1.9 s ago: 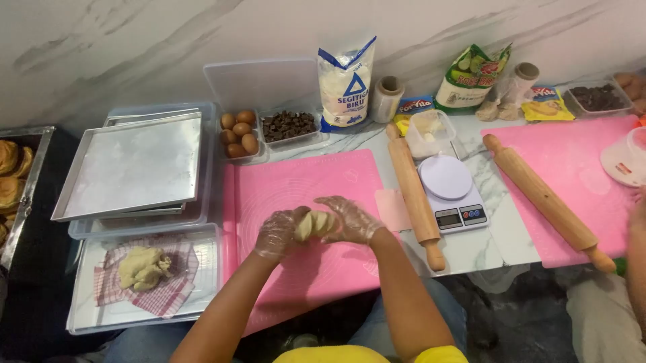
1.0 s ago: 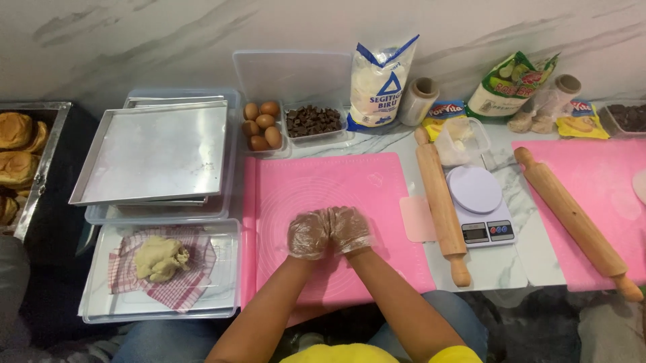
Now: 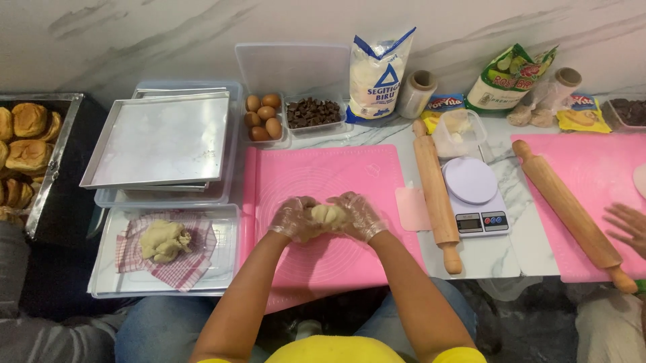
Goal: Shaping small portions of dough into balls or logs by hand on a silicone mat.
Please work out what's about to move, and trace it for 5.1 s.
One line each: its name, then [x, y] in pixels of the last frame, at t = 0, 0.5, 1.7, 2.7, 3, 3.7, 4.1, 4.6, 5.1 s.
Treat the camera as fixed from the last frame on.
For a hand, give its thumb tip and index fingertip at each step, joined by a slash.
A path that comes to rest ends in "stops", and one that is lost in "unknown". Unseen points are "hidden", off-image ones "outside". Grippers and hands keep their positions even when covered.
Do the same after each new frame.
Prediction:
pale dough portion: [326, 215] hidden [332, 208] [326, 205] [333, 202] [331, 214] [331, 214] [330, 214] [338, 213]
left hand: [328, 228]/[318, 208] [316, 220]/[314, 230] [327, 190]/[317, 203] [334, 178]/[324, 208] [335, 186]/[321, 193] [324, 196]/[316, 208] [333, 203]/[322, 217] [328, 194]/[317, 212] [325, 193]/[320, 185]
right hand: [327, 227]/[325, 199] [320, 226]/[330, 233] [335, 188]/[344, 197] [322, 190]/[329, 206] [334, 178]/[342, 196] [329, 203]/[343, 206] [323, 209]/[332, 215] [320, 194]/[330, 212] [347, 187]/[346, 178]

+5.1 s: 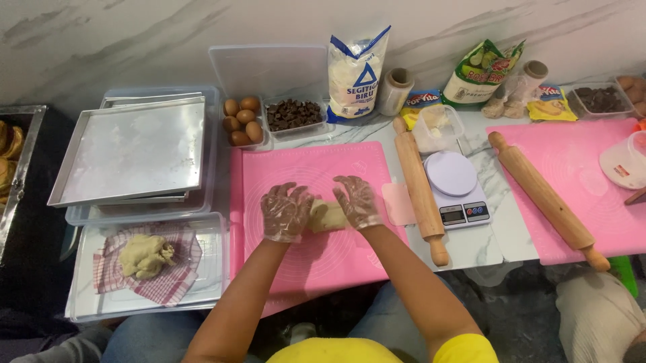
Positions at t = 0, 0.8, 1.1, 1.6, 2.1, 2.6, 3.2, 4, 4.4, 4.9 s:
pale dough portion: [325, 216] [321, 202] [321, 199] [316, 202] [313, 200] [318, 202] stops
left hand: [311, 197]/[306, 189] [318, 197]/[308, 205] [318, 186]/[309, 199] [314, 200]/[309, 196] [312, 190]/[303, 201] [286, 171]/[281, 160] [307, 211]/[283, 188] [295, 198]/[260, 167] [316, 199]/[298, 165] [314, 203]/[286, 168]
right hand: [333, 189]/[331, 180] [318, 190]/[319, 183] [321, 186]/[321, 184] [320, 196]/[321, 185] [312, 202]/[322, 201] [338, 170]/[338, 150] [301, 241]/[300, 230] [282, 284]/[275, 283] [294, 244]/[295, 230] [284, 267]/[278, 267]

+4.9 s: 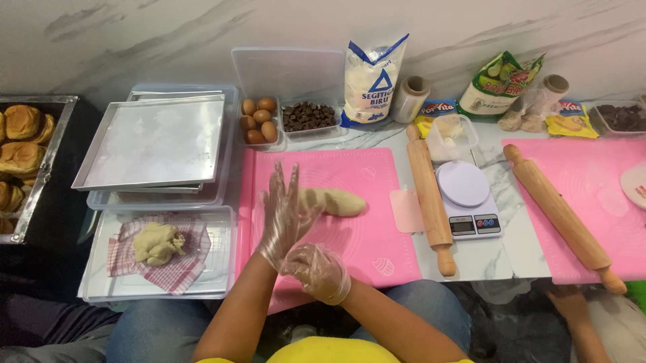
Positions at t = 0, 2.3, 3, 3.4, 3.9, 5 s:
left hand: [324, 204]/[298, 167] [399, 272]/[393, 242] [381, 263]/[371, 236] [369, 256]/[373, 250] [388, 283]/[378, 281] [315, 278]/[318, 258]
right hand: [291, 265]/[285, 264] [340, 197]/[361, 169] [343, 211]/[369, 175] [396, 192]/[404, 172] [417, 188]/[410, 168] [393, 214]/[400, 200]

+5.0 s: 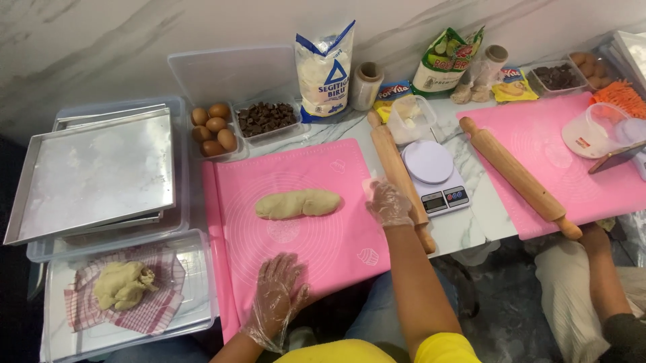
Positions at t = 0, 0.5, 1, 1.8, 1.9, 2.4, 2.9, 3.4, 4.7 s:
pale dough portion: [298, 204] [298, 204] [298, 204] [298, 204] [298, 204] [298, 204] [298, 204] [313, 203] [318, 193]
light pink plastic dough scraper: [370, 192] [369, 194] [365, 208] [364, 209] [370, 209] [341, 200] [347, 186] [366, 176] [364, 208]
left hand: [305, 282]/[304, 261] [306, 282]/[305, 262] [306, 283]/[306, 263] [306, 283]/[306, 262] [306, 282]/[306, 261] [307, 281]/[307, 261] [307, 270]/[305, 258] [317, 224]/[308, 183] [321, 204]/[312, 187]
right hand: [369, 201]/[373, 186] [370, 193]/[379, 182] [363, 197]/[361, 179] [359, 204]/[365, 165] [365, 196]/[365, 168] [340, 187]/[339, 182] [344, 181]/[350, 160] [371, 163]/[381, 154] [361, 198]/[370, 191]

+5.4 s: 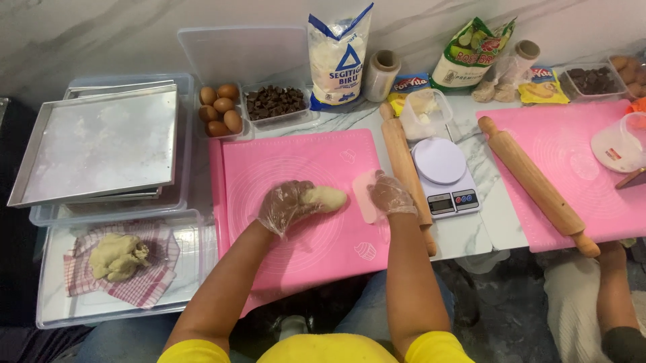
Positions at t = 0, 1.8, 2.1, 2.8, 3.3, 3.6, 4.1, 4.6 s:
light pink plastic dough scraper: [366, 197] [350, 184] [352, 183] [345, 185] [329, 179] [327, 181] hidden hidden
left hand: [315, 206]/[311, 193] [323, 209]/[317, 189] [332, 218]/[329, 182] [314, 238]/[319, 197] [315, 239]/[321, 196] [314, 245]/[323, 196] [326, 213]/[324, 193] [325, 224]/[324, 197]
right hand: [365, 175]/[380, 173] [351, 175]/[362, 158] [352, 177]/[362, 159] [353, 164]/[350, 165] [331, 163]/[313, 200] [325, 165]/[317, 199] [314, 169]/[317, 188] [327, 186]/[330, 172]

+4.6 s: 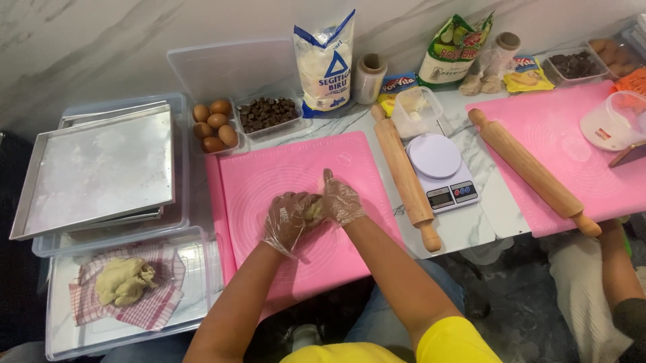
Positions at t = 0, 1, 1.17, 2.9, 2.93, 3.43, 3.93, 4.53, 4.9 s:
left hand: [323, 228]/[320, 201] [321, 221]/[319, 202] [314, 224]/[314, 209] [277, 205]/[272, 211] [278, 205]/[272, 210] [285, 197]/[280, 202] [293, 204]/[290, 209] [307, 190]/[302, 196] [310, 195]/[306, 199]
right hand: [322, 189]/[325, 175] [331, 186]/[341, 165] [337, 182]/[349, 158] [310, 198]/[319, 187] [309, 197]/[317, 187] [305, 185]/[310, 165] [307, 188]/[314, 165] [313, 184]/[309, 176] [300, 179]/[305, 170]

